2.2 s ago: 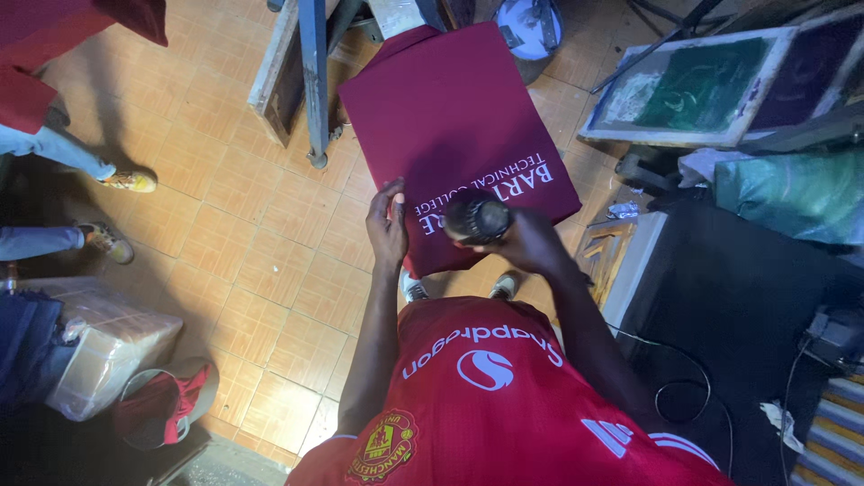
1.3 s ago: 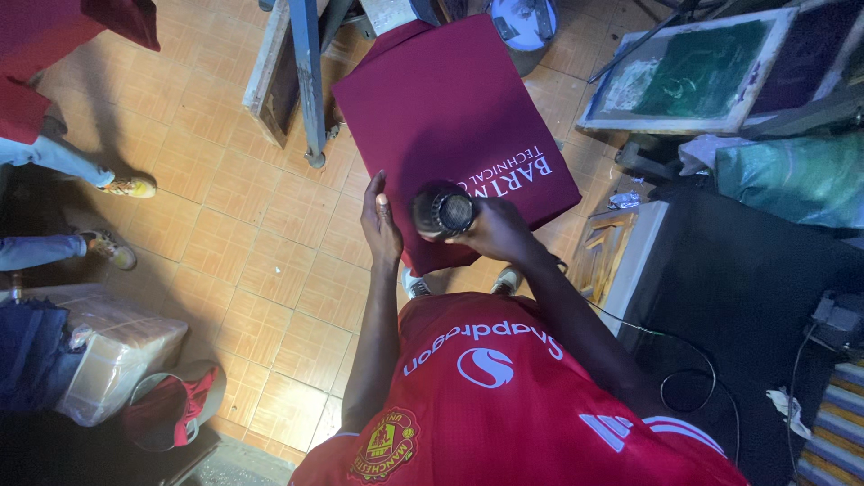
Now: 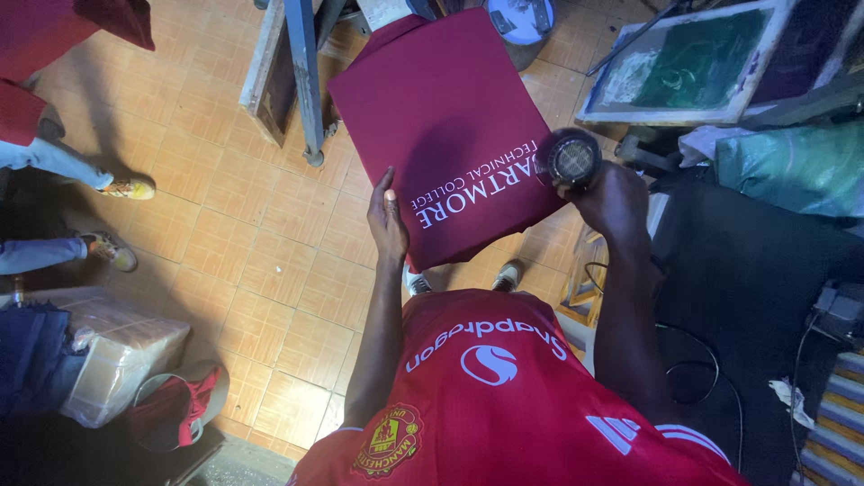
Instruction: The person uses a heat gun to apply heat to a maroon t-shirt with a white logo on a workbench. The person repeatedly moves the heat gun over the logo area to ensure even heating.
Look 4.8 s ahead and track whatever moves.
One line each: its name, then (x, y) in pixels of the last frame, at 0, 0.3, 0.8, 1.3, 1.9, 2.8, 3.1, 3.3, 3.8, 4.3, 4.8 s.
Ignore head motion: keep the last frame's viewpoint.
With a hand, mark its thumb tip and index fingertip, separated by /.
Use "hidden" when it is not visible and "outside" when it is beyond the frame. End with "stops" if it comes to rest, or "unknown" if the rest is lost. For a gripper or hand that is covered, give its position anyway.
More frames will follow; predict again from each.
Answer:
black heat gun (hair dryer style): (567, 159) (511, 195) (469, 216) (458, 211) (558, 147) (569, 152) (585, 173) (527, 190) (458, 202) (570, 164) (509, 201)
left hand: (388, 193)/(392, 170) (389, 189)/(395, 168) (387, 198)/(379, 184) (381, 212)/(378, 202) (393, 226)/(394, 218) (413, 222)/(424, 225) (410, 223)/(419, 227) (412, 224)/(422, 228) (390, 226)/(400, 231) (394, 223)/(405, 227) (398, 219)/(409, 224)
right hand: (566, 192)/(588, 186) (509, 234)/(525, 210) (464, 251)/(488, 231) (462, 245)/(476, 222) (544, 183)/(570, 173) (554, 184)/(580, 186) (561, 202)/(588, 189) (522, 220)/(536, 207) (466, 234)/(479, 216) (546, 193)/(576, 182) (498, 227)/(513, 210)

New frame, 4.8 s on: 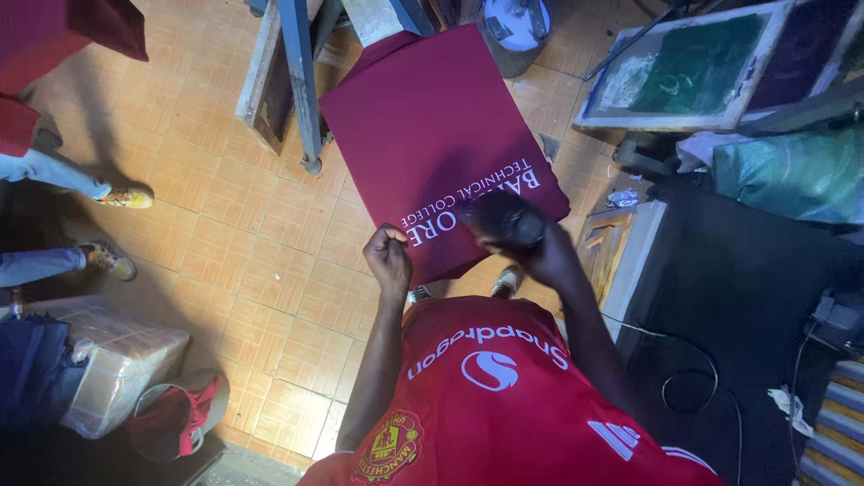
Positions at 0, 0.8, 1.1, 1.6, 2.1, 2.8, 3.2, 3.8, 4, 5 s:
black heat gun (hair dryer style): (506, 220) (527, 213) (554, 211) (570, 207) (538, 204) (558, 162) (599, 142) (504, 188) (469, 203) (590, 164)
left hand: (395, 236)/(407, 242) (404, 235)/(414, 244) (420, 231)/(429, 239) (433, 228)/(443, 237) (422, 234)/(432, 242) (415, 239)/(425, 245) (414, 234)/(424, 240) (404, 238)/(413, 243) (401, 239)/(411, 245) (412, 235)/(423, 240)
right hand: (496, 247)/(510, 229) (503, 242)/(510, 236) (511, 235)/(530, 247) (530, 220)/(532, 231) (528, 235)/(536, 217) (524, 197)/(558, 170) (576, 179)/(588, 179) (497, 226)/(510, 201) (470, 237)/(483, 220) (572, 199)/(595, 193)

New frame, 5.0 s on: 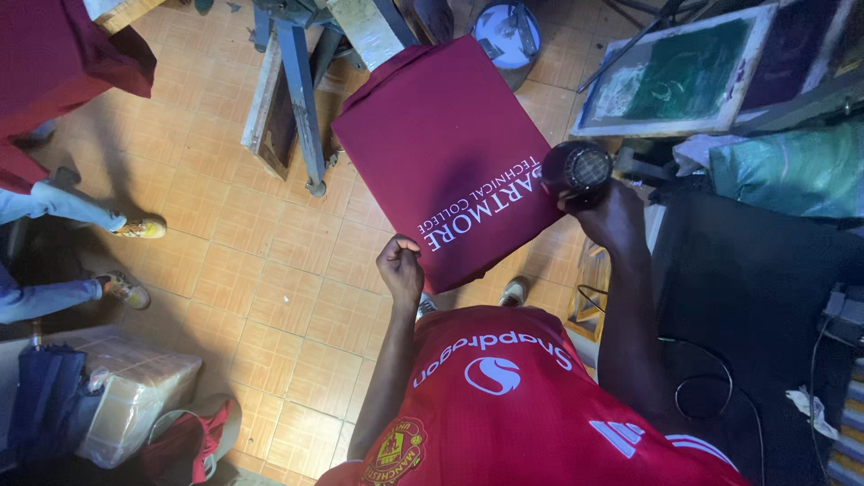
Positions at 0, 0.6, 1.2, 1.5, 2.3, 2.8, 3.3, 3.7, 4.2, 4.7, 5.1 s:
black heat gun (hair dryer style): (576, 170) (491, 216) (462, 214) (517, 182) (439, 229) (537, 166) (543, 196) (459, 230) (515, 217) (576, 198) (557, 198)
left hand: (408, 248)/(419, 252) (401, 253)/(409, 257) (379, 241)/(374, 231) (383, 242)/(386, 233) (380, 249)/(384, 241) (388, 254)/(385, 246) (387, 255)/(387, 249) (388, 262)/(388, 253) (387, 258)/(382, 259) (397, 249)/(393, 246) (396, 243)/(393, 237)
right hand: (561, 204)/(584, 198) (485, 255)/(508, 233) (467, 250)/(477, 227) (506, 221)/(533, 187) (447, 259)/(457, 238) (527, 203)/(545, 189) (527, 232)/(537, 210) (463, 262)/(473, 245) (511, 256)/(526, 231) (550, 227)/(582, 210) (535, 223)/(556, 203)

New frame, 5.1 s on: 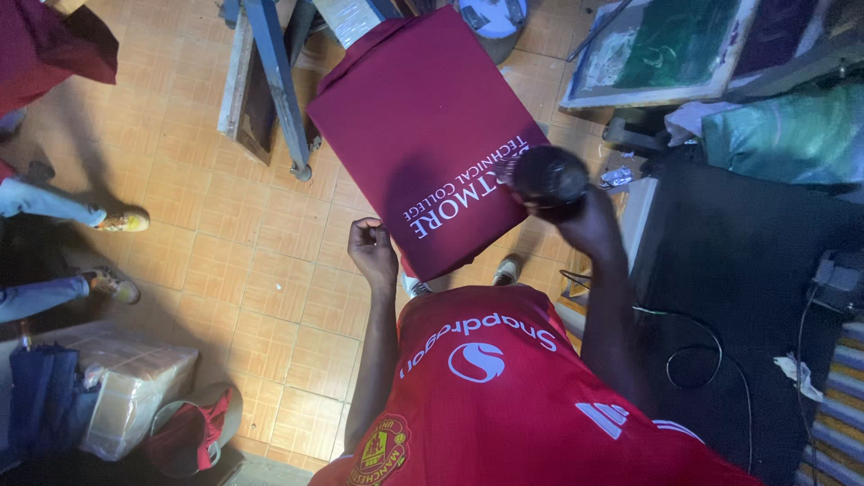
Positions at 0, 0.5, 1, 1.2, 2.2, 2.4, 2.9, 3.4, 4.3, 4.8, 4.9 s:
black heat gun (hair dryer style): (547, 178) (573, 140) (456, 199) (432, 220) (505, 209) (469, 227) (499, 203) (563, 182) (466, 205) (548, 139) (562, 126)
left hand: (383, 230)/(380, 225) (381, 230)/(379, 225) (387, 225)/(382, 220) (385, 227)/(380, 222) (397, 227)/(395, 223) (391, 229)/(389, 226) (386, 232)/(383, 228) (414, 221)/(413, 217) (396, 224)/(395, 220) (401, 224)/(400, 220) (403, 221)/(402, 218)
right hand: (524, 205)/(546, 184) (544, 172)/(571, 158) (459, 233)/(473, 222) (441, 251)/(451, 229) (501, 241)/(513, 226) (468, 261)/(481, 239) (475, 241)/(483, 228) (529, 211)/(519, 204) (471, 242)/(490, 220) (534, 175)/(558, 176) (549, 158)/(565, 170)

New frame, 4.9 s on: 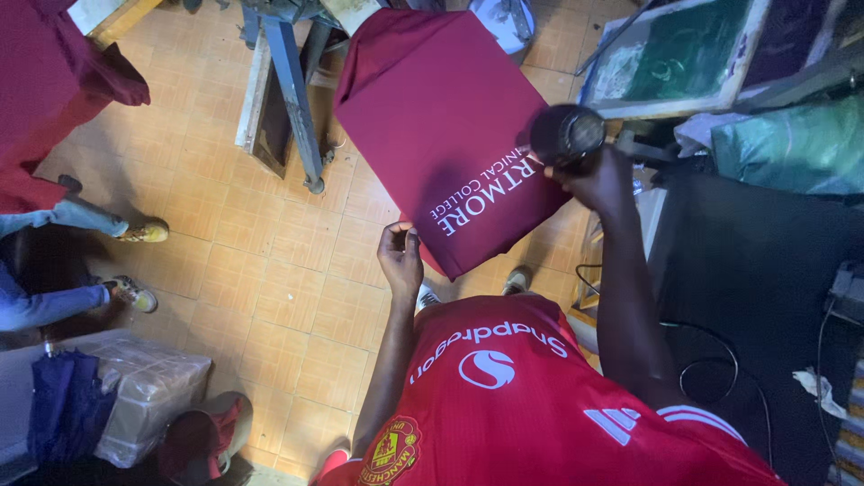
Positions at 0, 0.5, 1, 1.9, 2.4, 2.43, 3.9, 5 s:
black heat gun (hair dryer style): (566, 136) (575, 147) (491, 196) (563, 156) (553, 182) (547, 186) (586, 156) (453, 218)
left hand: (410, 230)/(409, 226) (412, 230)/(411, 225) (402, 230)/(401, 226) (407, 227)/(406, 223) (408, 232)/(407, 227) (407, 232)/(406, 227) (399, 241)/(397, 235) (384, 239)/(383, 233)
right hand: (553, 167)/(569, 179) (561, 182)/(580, 175) (485, 235)/(502, 207) (554, 188)/(576, 183) (541, 216)/(563, 206) (536, 219)/(558, 207) (571, 189)/(596, 187) (458, 252)/(475, 234)

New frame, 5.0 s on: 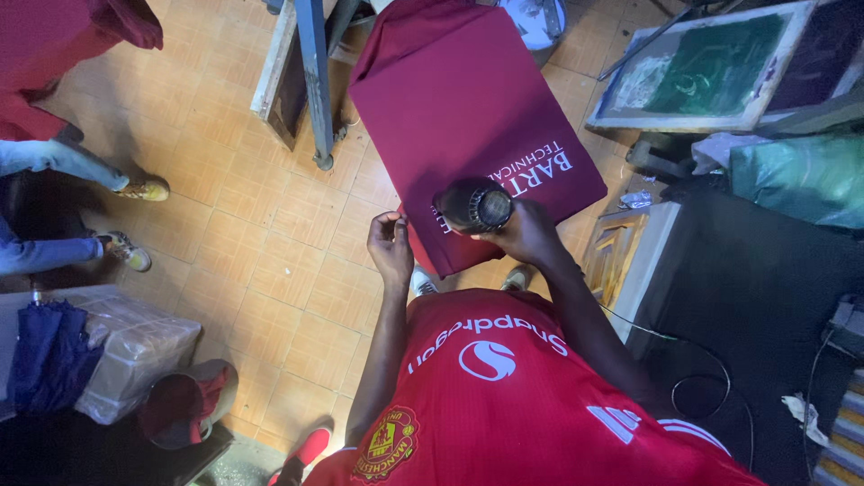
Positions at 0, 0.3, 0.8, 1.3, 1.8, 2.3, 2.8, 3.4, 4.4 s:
black heat gun (hair dryer style): (475, 207) (505, 190) (541, 178) (561, 166) (497, 192) (490, 201) (553, 192) (606, 178) (581, 143)
left hand: (400, 222)/(399, 215) (410, 213)/(409, 208) (422, 204)/(422, 200) (415, 208)/(414, 202) (411, 206)/(410, 200) (409, 209)/(408, 205) (446, 202)/(445, 197) (489, 213)/(490, 204) (455, 211)/(456, 199)
right hand: (477, 241)/(495, 225) (504, 226)/(517, 208) (525, 210)/(556, 188) (547, 199)/(575, 182) (493, 227)/(516, 210) (489, 233)/(507, 223) (528, 237)/(533, 214) (574, 210)/(572, 210) (568, 182)/(589, 181)

